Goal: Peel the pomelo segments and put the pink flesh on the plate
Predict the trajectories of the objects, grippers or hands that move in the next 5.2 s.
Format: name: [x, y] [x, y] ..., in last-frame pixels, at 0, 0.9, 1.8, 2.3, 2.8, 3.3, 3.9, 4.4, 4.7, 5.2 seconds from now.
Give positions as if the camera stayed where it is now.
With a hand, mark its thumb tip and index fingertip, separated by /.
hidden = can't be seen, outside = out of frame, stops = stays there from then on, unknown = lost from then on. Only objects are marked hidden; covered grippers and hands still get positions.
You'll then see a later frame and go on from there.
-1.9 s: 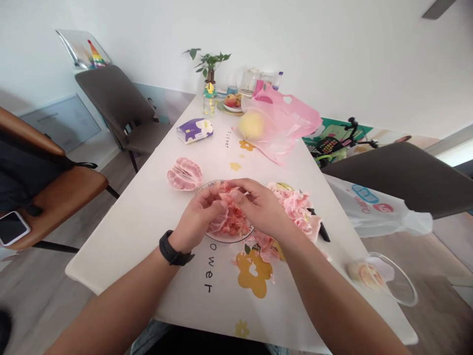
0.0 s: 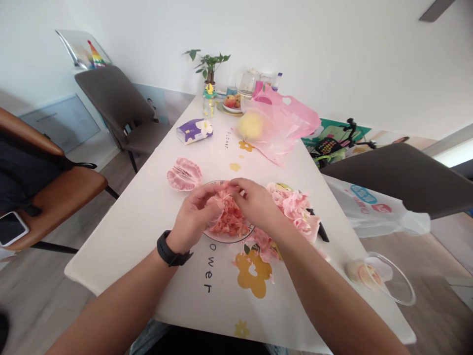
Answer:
pink pomelo segment: [220, 202] [220, 206] [222, 205] [220, 209] [219, 210] [218, 210] [214, 211] [211, 210] [217, 212] [217, 212]
left hand: [224, 202]/[223, 190] [227, 207]/[222, 198] [228, 197]/[226, 198] [226, 200]/[226, 191] [227, 201]/[225, 191] [225, 203]/[222, 192] [220, 198]/[221, 190] [218, 194]/[221, 188] [230, 195]/[236, 197] [221, 194]/[229, 197]
right hand: [232, 193]/[226, 187] [242, 181]/[242, 183] [227, 201]/[224, 198] [236, 205]/[237, 202] [233, 209]/[227, 211] [233, 209]/[228, 212] [226, 209]/[224, 215] [225, 211]/[216, 204] [230, 209]/[221, 209] [241, 223]/[225, 226]

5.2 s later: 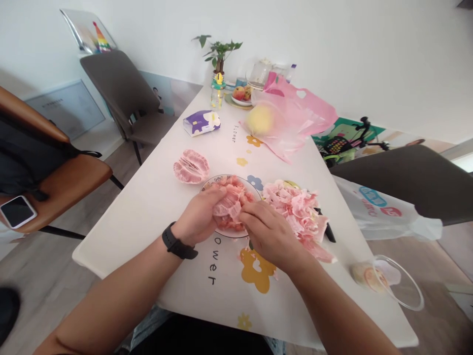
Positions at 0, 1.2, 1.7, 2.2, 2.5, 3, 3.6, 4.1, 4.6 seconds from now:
pink pomelo segment: [226, 206] [221, 194] [220, 194] [222, 195] [221, 195] [221, 196] [221, 196] [221, 198] [230, 204]
thin pomelo membrane scrap: hidden [257, 209] [266, 211] [258, 208] [262, 207] [302, 204] [306, 207] hidden hidden
left hand: [232, 189]/[239, 192] [222, 181]/[231, 183] [223, 183]/[230, 186] [224, 185]/[231, 189] [224, 184]/[231, 190] [226, 184]/[231, 186] stops
right hand: [250, 219]/[234, 221] [260, 205]/[267, 215] [266, 207]/[272, 217] [260, 205]/[262, 214] [264, 203]/[265, 211] [298, 190]/[306, 201] [311, 208]/[306, 207] [315, 204]/[314, 215] [268, 209]/[263, 201]

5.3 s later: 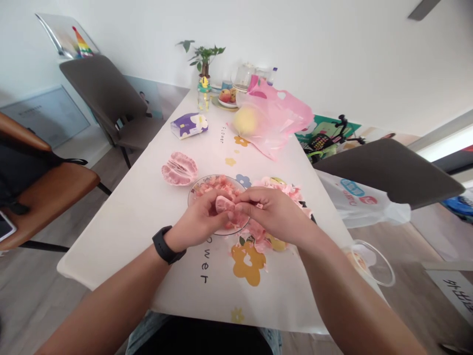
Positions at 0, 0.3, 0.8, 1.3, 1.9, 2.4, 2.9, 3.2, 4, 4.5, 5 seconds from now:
pink pomelo segment: [228, 208] [232, 215] [234, 218] [234, 224] [239, 230] [236, 235] [237, 232] [237, 230] [234, 238] [234, 236] [255, 244]
left hand: [235, 214]/[234, 203] [237, 217]/[240, 209] [234, 220]/[244, 208] [232, 224]/[247, 202] [239, 229]/[250, 212] [238, 229]/[251, 222] [234, 226]/[250, 204] [239, 219]/[246, 208] [236, 243]/[240, 238] [240, 242]/[239, 235] [257, 233]/[261, 254]
right hand: [237, 203]/[234, 214] [237, 205]/[238, 217] [240, 201]/[245, 213] [239, 203]/[237, 215] [238, 213]/[247, 227] [241, 213]/[243, 228] [247, 211]/[244, 226] [249, 210]/[245, 225] [247, 218]/[249, 235] [248, 219]/[251, 238] [272, 229]/[269, 246]

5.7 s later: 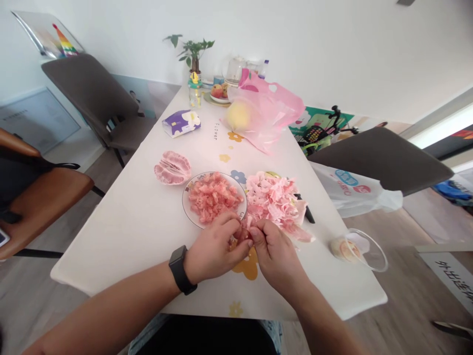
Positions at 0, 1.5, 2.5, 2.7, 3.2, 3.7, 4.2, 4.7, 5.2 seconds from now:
pink pomelo segment: [241, 237] [237, 231] [236, 231] [235, 234] [237, 229] [235, 225] [232, 220] [221, 212] [235, 220]
pale pomelo membrane strip: hidden hidden hidden hidden [250, 223] [253, 220] [251, 220] [264, 228] [261, 223]
left hand: [249, 241]/[239, 243] [247, 243]/[248, 215] [241, 237]/[240, 230] [242, 236]/[240, 228] [239, 233]/[242, 209] [236, 226]/[240, 211] [234, 218]/[236, 204] [225, 209]/[230, 195] [232, 217]/[239, 194]
right hand: [252, 226]/[253, 240] [245, 233]/[243, 239] [245, 221]/[247, 229] [245, 224]/[247, 232] [254, 211]/[259, 224] [259, 207]/[264, 218] [254, 212]/[261, 223] [273, 224]/[271, 224] [269, 220]/[266, 224]

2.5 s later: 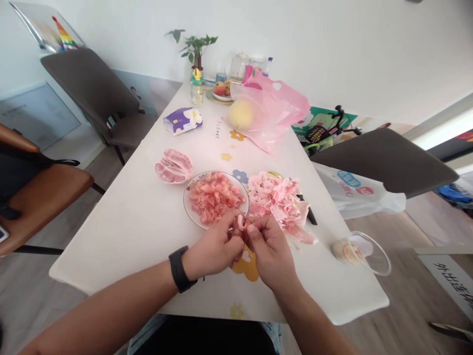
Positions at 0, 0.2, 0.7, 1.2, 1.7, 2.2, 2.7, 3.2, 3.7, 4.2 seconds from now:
pink pomelo segment: [239, 233] [238, 235] [240, 230] [238, 227] [235, 221] [224, 213] [238, 221] [234, 222] [233, 223] [235, 230]
pale pomelo membrane strip: hidden hidden [253, 224] [257, 221] [254, 222] [267, 229] [264, 224] hidden hidden hidden
left hand: [244, 238]/[242, 231] [245, 238]/[243, 230] [242, 234]/[245, 210] [240, 228]/[243, 212] [237, 219]/[239, 205] [228, 210]/[233, 196] [235, 218]/[242, 195] [247, 223]/[246, 202] [242, 233]/[242, 210] [235, 238]/[244, 219]
right hand: [248, 223]/[250, 231] [248, 226]/[250, 233] [258, 212]/[263, 226] [263, 209]/[267, 220] [258, 213]/[264, 224] [276, 226]/[275, 226] [272, 222]/[269, 225] [251, 223]/[237, 216] [251, 229]/[247, 235] [245, 229]/[252, 238]

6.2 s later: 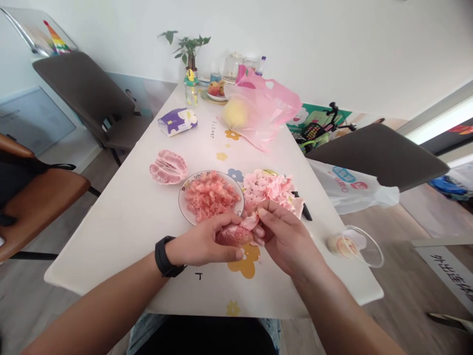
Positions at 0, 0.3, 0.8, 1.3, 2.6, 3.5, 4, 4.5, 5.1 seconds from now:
pink pomelo segment: [235, 233] [234, 226] [225, 222] [208, 206] [216, 216] [217, 218] [217, 219] [222, 216] [216, 221]
pale pomelo membrane strip: [251, 221] [249, 213] [258, 216] [280, 211] hidden hidden hidden hidden hidden
left hand: [245, 254]/[250, 230] [244, 237]/[241, 225] [234, 229]/[231, 215] [217, 201]/[216, 195] [226, 204]/[224, 209] [226, 205]/[221, 216] [223, 200]/[226, 221] [228, 204]/[230, 209] [220, 196]/[233, 209]
right hand: [255, 207]/[259, 217] [254, 205]/[260, 217] [268, 195]/[276, 207] [281, 206]/[281, 208] [225, 213]/[229, 222] [228, 208]/[233, 219] [229, 204]/[233, 209] [229, 202]/[231, 213] [239, 203]/[241, 215]

